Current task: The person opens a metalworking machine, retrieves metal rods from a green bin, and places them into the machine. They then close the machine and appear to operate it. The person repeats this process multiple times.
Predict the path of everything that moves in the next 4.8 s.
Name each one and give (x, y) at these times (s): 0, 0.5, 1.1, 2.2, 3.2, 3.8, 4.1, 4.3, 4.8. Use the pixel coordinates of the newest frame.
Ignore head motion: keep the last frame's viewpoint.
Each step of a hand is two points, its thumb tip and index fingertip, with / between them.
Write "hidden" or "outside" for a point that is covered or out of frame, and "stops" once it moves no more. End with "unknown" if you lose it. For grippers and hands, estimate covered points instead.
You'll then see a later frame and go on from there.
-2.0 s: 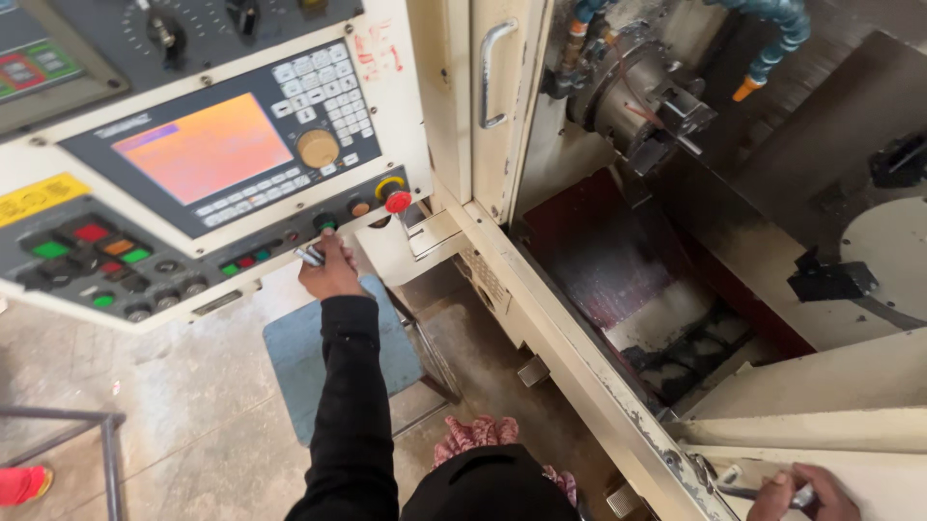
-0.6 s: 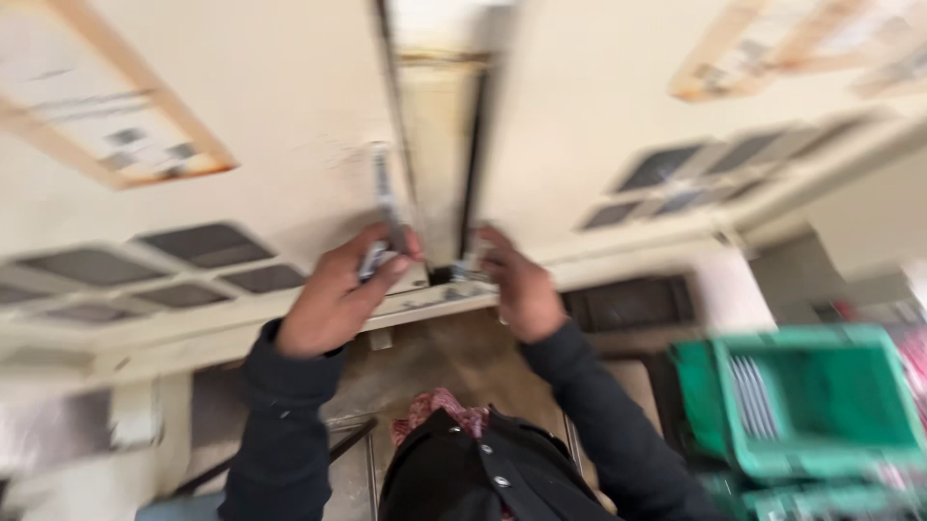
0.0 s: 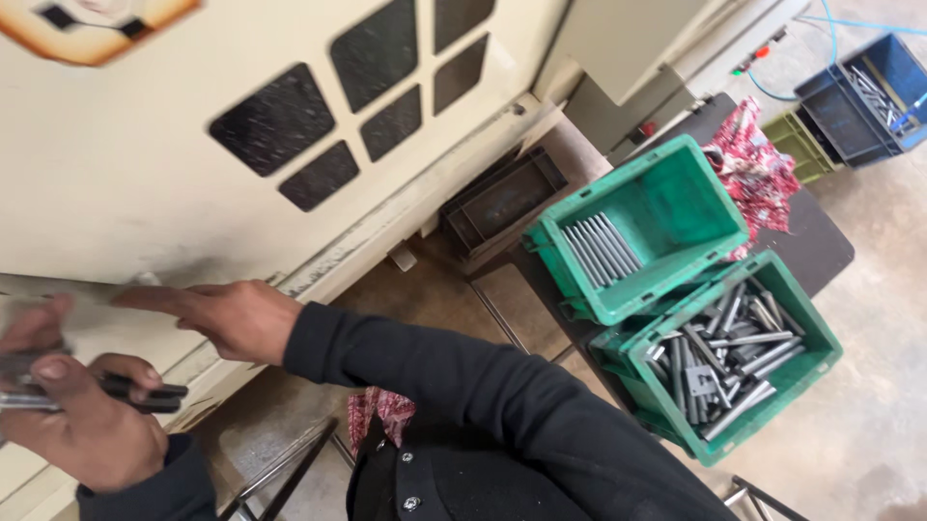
cream sliding machine door with windows: (290, 137) (363, 172) stops
machined steel rods: (94, 395) (477, 331) hidden (458, 383) (478, 383) (467, 388) (576, 265) (626, 219) (571, 258)
flat metal snap gauge: (701, 382) (701, 382) hidden (427, 420) (422, 412) (445, 399) (414, 409) (401, 412) (461, 379)
left hand: (60, 365)/(56, 335) (480, 336)/(482, 312) (557, 361)/(568, 356) (403, 388)/(426, 387) (404, 383)/(425, 389) (418, 368)/(443, 377) (392, 388)/(411, 393) (379, 390)/(396, 395) (435, 362)/(451, 366)
right hand: (186, 328)/(119, 288) (481, 360)/(470, 331) (674, 389)/(688, 365) (468, 396)/(463, 389) (456, 404)/(475, 383) (470, 394)/(472, 393) (586, 266)/(574, 269) (627, 196)/(628, 198) (561, 255)/(565, 248)

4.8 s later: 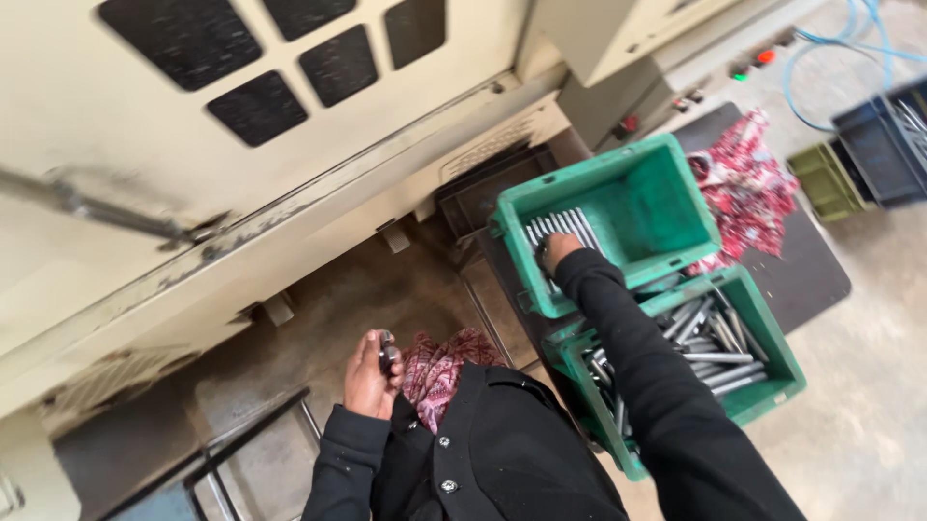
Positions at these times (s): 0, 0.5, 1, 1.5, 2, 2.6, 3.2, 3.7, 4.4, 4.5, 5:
flat metal snap gauge: (385, 352) (480, 342) (515, 352) (513, 350) (473, 339) (475, 367) (737, 391) (737, 391) hidden hidden hidden
dark steel rod: hidden hidden hidden hidden hidden hidden (628, 399) outside outside outside outside
shiny steel rod: hidden hidden hidden hidden hidden hidden (651, 397) outside outside outside outside
left hand: (370, 333)/(388, 341) (473, 337)/(482, 328) (511, 342)/(521, 341) (510, 340)/(520, 338) (462, 336)/(472, 325) (466, 364)/(475, 352) (601, 371)/(615, 374) outside outside outside outside
right hand: (531, 248)/(537, 242) (664, 329)/(667, 319) (648, 370)/(662, 358) (629, 349)/(638, 343) (539, 249)/(540, 229) (525, 205)/(526, 206) (701, 334)/(692, 317) outside outside outside outside

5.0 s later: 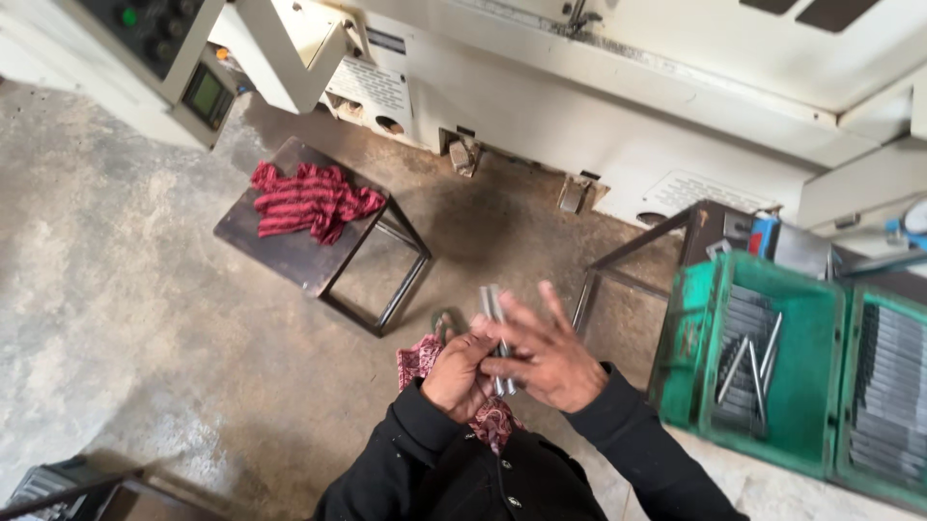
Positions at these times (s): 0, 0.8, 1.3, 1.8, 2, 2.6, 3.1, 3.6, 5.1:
dark steel rod: (491, 340) (507, 49) outside outside outside outside outside outside (485, 4)
shiny steel rod: (505, 347) (678, 114) outside outside outside outside outside outside outside
cream sliding door with warning labels: (492, 7) (492, 7) outside outside outside outside outside outside outside
left hand: (488, 332)/(506, 331) (531, 43)/(543, 47) outside outside outside outside outside outside outside
right hand: (508, 370)/(477, 360) (670, 107)/(653, 100) outside outside outside outside outside outside outside

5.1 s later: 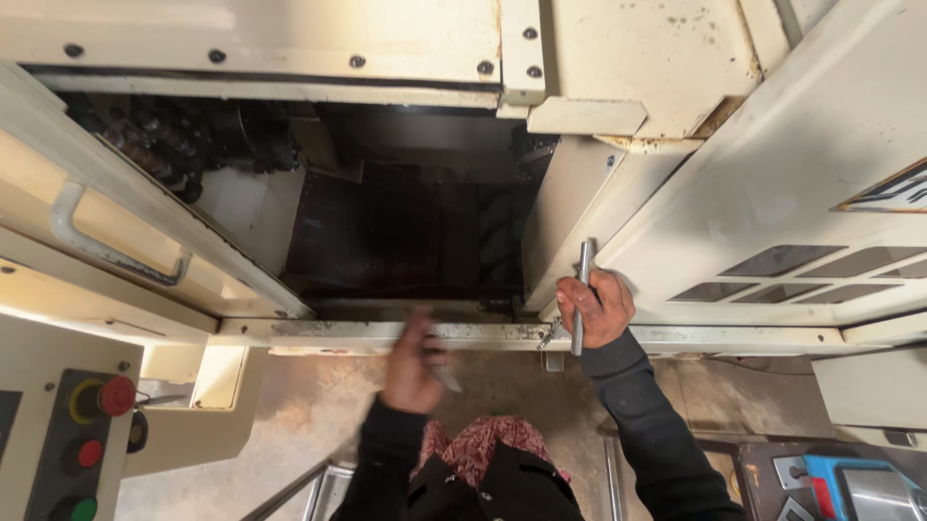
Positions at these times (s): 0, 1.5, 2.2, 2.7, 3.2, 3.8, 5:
dark steel rod: (437, 369) (503, 342) (432, 399) hidden hidden (416, 413) (329, 359)
shiny steel rod: (581, 297) (589, 300) hidden hidden hidden hidden (600, 311)
cream sliding door with warning labels: (789, 217) (789, 217) (789, 217) (789, 217) (789, 217) (789, 217) (698, 250)
left hand: (419, 317)/(426, 310) (470, 322)/(479, 323) (452, 392)/(443, 369) (296, 436)/(301, 433) (301, 441)/(310, 438) (408, 397)/(417, 397) (343, 342)/(356, 328)
right hand: (561, 282)/(563, 280) (564, 288)/(570, 283) (427, 401)/(413, 393) (315, 127)/(311, 148) (362, 125)/(349, 134) (598, 469)/(593, 457) (586, 306)/(593, 301)

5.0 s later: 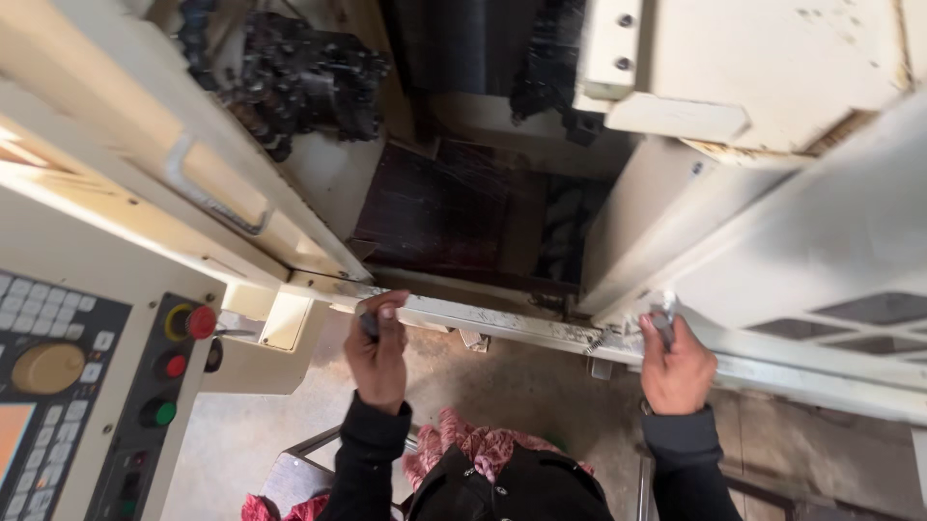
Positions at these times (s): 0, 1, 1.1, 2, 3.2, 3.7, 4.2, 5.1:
dark steel rod: (369, 323) (408, 297) (422, 290) hidden (422, 277) (417, 271) (767, 339) (820, 185)
shiny steel rod: (662, 324) hidden hidden (417, 105) (407, 93) hidden hidden hidden
cream sliding door with warning labels: (797, 275) hidden hidden hidden hidden hidden outside outside
left hand: (385, 308)/(400, 297) (416, 304)/(416, 294) (426, 299)/(430, 286) (425, 298)/(429, 280) (426, 287)/(429, 271) (426, 277)/(434, 266) (749, 311)/(751, 299) (671, 250)/(690, 263)
right hand: (646, 316)/(656, 312) (676, 369)/(694, 353) (557, 321)/(568, 297) (411, 100)/(441, 92) (385, 126)/(424, 81) (440, 244)/(441, 214) (743, 350)/(755, 339) (812, 223)/(800, 187)

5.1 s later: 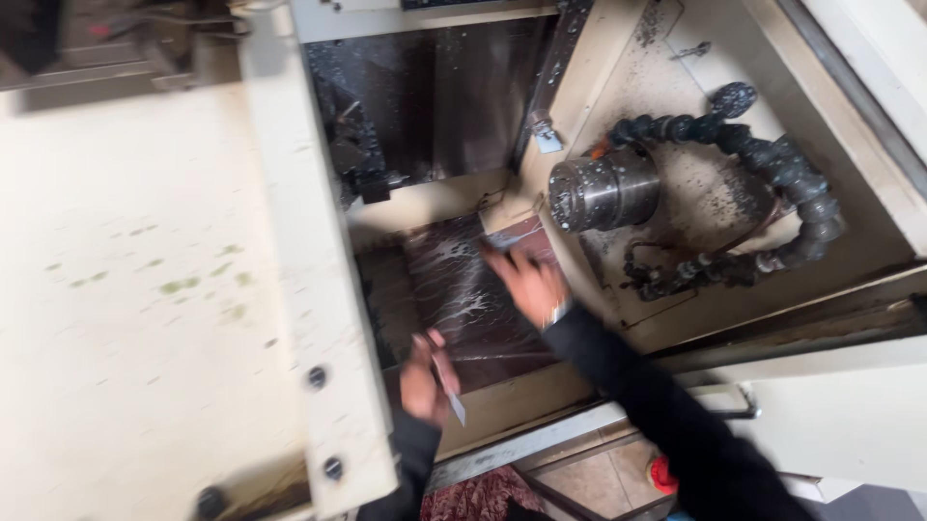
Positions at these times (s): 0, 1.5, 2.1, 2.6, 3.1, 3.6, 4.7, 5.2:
dark steel rod: (495, 249) (553, 197) (543, 202) (549, 199) (546, 202) (546, 202) hidden hidden
cream sliding door with warning labels: (833, 412) (833, 412) (833, 412) (833, 412) (833, 412) (771, 372) (360, 348) (345, 407)
machined steel rod: (449, 391) hidden hidden hidden hidden (291, 503) outside outside
left hand: (414, 343)/(437, 347) outside outside/(274, 512) outside/(268, 514) (274, 517)/(273, 503) (288, 496)/(292, 479) outside outside
right hand: (514, 271)/(488, 247) (569, 203)/(542, 194) (532, 229)/(528, 201) (560, 174)/(554, 182) (601, 359)/(632, 340) (781, 360)/(752, 356) (395, 368)/(405, 373) (373, 433)/(383, 430)

